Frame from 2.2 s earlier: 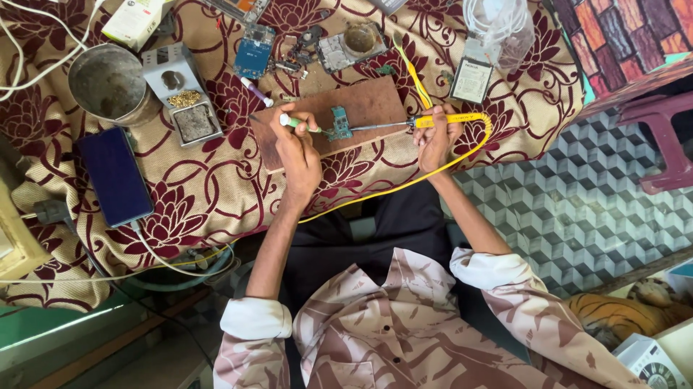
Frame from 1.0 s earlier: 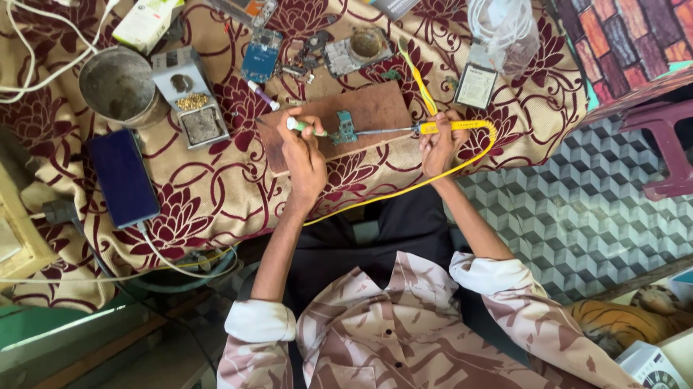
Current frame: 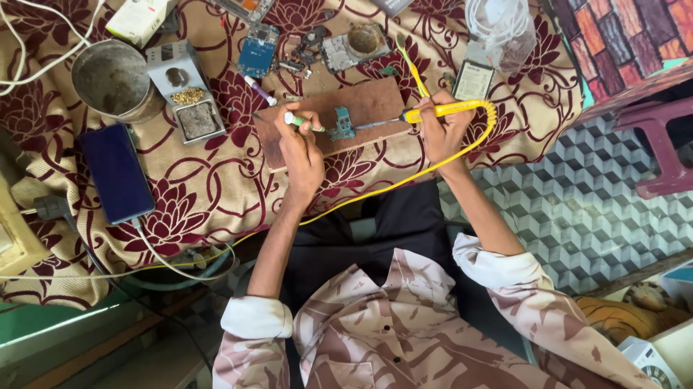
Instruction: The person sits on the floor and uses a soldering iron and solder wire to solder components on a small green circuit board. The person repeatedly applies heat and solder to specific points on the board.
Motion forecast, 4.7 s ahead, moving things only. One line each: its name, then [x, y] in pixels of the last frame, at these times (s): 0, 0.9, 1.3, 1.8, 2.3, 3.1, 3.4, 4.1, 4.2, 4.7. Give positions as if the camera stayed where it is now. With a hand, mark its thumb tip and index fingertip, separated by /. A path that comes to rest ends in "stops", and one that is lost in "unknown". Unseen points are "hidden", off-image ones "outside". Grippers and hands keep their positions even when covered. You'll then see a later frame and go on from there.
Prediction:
yellow soldering iron: [420, 115] [433, 115] [431, 134] [426, 138] [425, 138] stops
green screwdriver with white cap: [303, 123] [307, 126] [304, 134] [301, 138] [298, 138] stops
left hand: [303, 125]/[295, 103] [303, 130]/[297, 107] [303, 136]/[297, 114] [299, 143]/[293, 119] stops
right hand: [425, 101]/[422, 115] [453, 103]/[439, 105] [452, 123]/[442, 125] [445, 126]/[432, 132] stops

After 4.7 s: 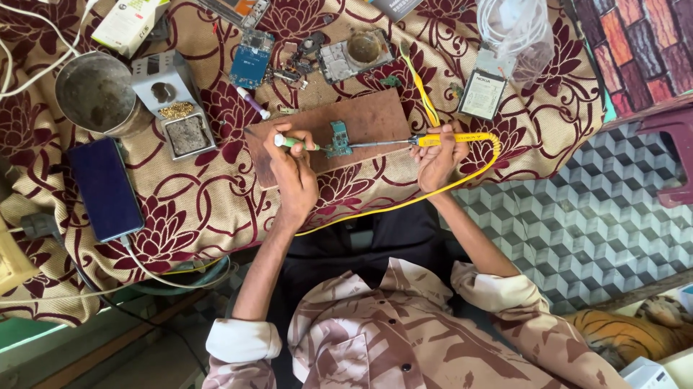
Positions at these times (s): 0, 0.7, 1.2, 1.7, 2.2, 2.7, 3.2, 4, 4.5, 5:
yellow soldering iron: [429, 139] [429, 141] [431, 143] [429, 141] [435, 126] [435, 37] [410, 30] [417, 7] [427, 22] [450, 117]
green screwdriver with white cap: [295, 143] [295, 146] [294, 146] [294, 145] [295, 144] [304, 137] [310, 134] [313, 128] [314, 130] [305, 131]
left hand: [294, 150]/[289, 123] [296, 152]/[288, 127] [294, 152]/[288, 128] [294, 151]/[288, 127] [292, 145]/[288, 126] [302, 141]/[296, 118] [306, 143]/[303, 115] [309, 137]/[306, 110] [311, 139]/[306, 111] [305, 135]/[296, 112]
right hand: [450, 128]/[436, 133] [449, 130]/[435, 137] [454, 132]/[440, 134] [447, 129]/[435, 135] [458, 120]/[438, 119] [447, 19]/[440, 34] [416, 10]/[417, 35] outside/[417, 17] [432, 8]/[431, 31] [480, 107]/[456, 112]

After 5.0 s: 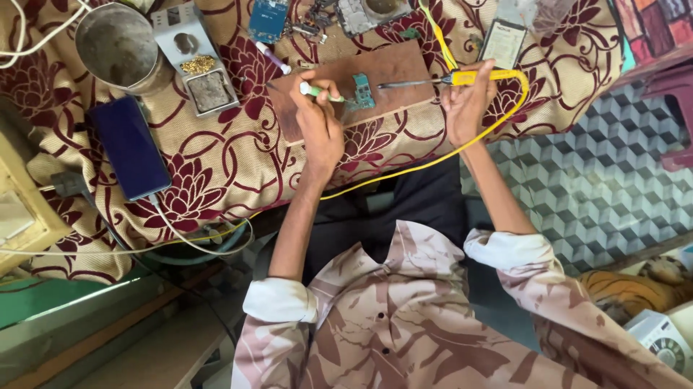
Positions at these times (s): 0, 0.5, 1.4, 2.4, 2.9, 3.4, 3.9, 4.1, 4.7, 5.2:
yellow soldering iron: [462, 78] [439, 89] [442, 93] stops
green screwdriver with white cap: [319, 93] [304, 95] [306, 98] [312, 97] [313, 97] [313, 98] [314, 97] [315, 97] [317, 100] [318, 103]
left hand: [319, 97]/[311, 73] [304, 100]/[296, 73] [305, 104]/[301, 78] [310, 100]/[305, 75] [312, 103]/[305, 76] [313, 104]/[306, 76] [313, 102]/[307, 76] [313, 102]/[308, 76] [315, 106]/[310, 79] [316, 108]/[309, 83]
right hand: [494, 65]/[468, 72] [462, 74]/[442, 82] [465, 79]/[444, 88] [472, 78]/[450, 89] [473, 78]/[449, 88] [465, 80]/[448, 92] [471, 77]/[450, 88] [469, 77]/[449, 89] [466, 84]/[452, 95] [472, 81]/[450, 88]

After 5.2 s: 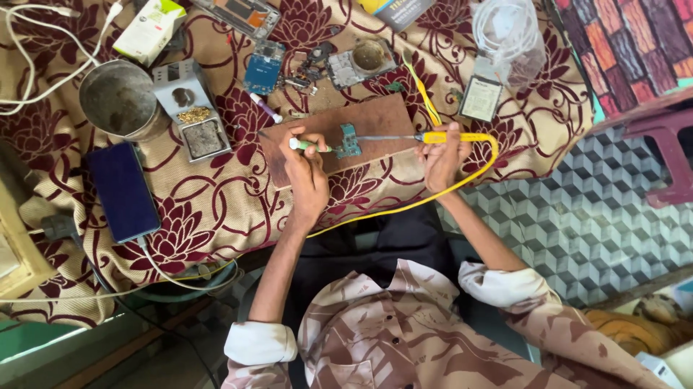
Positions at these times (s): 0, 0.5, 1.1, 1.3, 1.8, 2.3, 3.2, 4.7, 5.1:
yellow soldering iron: [434, 137] [428, 149] [421, 154] [413, 153] [411, 139] [432, 146] [437, 150] [434, 150] [431, 150]
right hand: [457, 127]/[437, 132] [447, 140]/[428, 144] [438, 140]/[428, 150] [423, 138]/[422, 148] [417, 124]/[419, 140] [458, 137]/[436, 143] [460, 141]/[441, 147] [460, 141]/[441, 146] [455, 141]/[435, 147]

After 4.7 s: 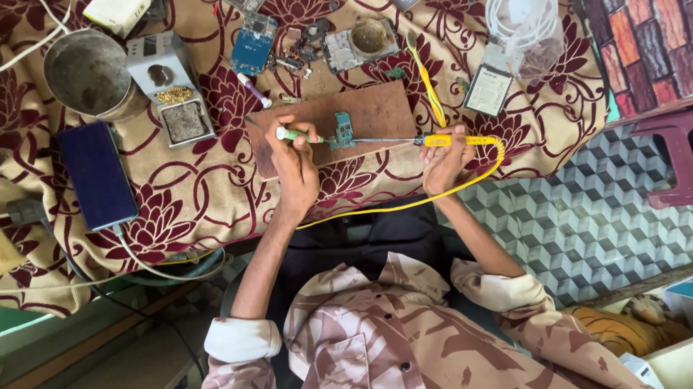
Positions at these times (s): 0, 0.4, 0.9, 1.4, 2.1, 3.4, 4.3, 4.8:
yellow soldering iron: [435, 140] [432, 141] [434, 141] [433, 140] [452, 114] [415, 19] [427, 3] [435, 12]
green screwdriver with white cap: [298, 136] [298, 135] [298, 135] [300, 135] [304, 136] [311, 129] stops
left hand: [296, 138]/[290, 117] [297, 140]/[290, 116] [298, 140]/[291, 116] [298, 142]/[291, 116] [302, 138]/[296, 116] [311, 135]/[304, 111] stops
right hand: [463, 132]/[442, 136] [458, 132]/[436, 138] [460, 131]/[437, 136] [458, 131]/[437, 137] [484, 114]/[462, 112] outside/[419, 21] outside/[431, 4] outside/[438, 12]

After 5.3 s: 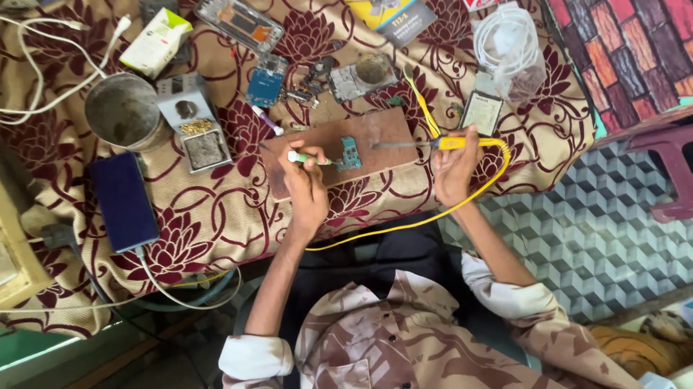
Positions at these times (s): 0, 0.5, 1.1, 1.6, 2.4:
yellow soldering iron: [449, 143] [431, 163] [426, 162] [422, 163] [428, 164]
right hand: [477, 130]/[455, 139] [455, 149]/[434, 156] [450, 151]/[428, 157] [445, 157]/[424, 159] [451, 154]/[428, 158]

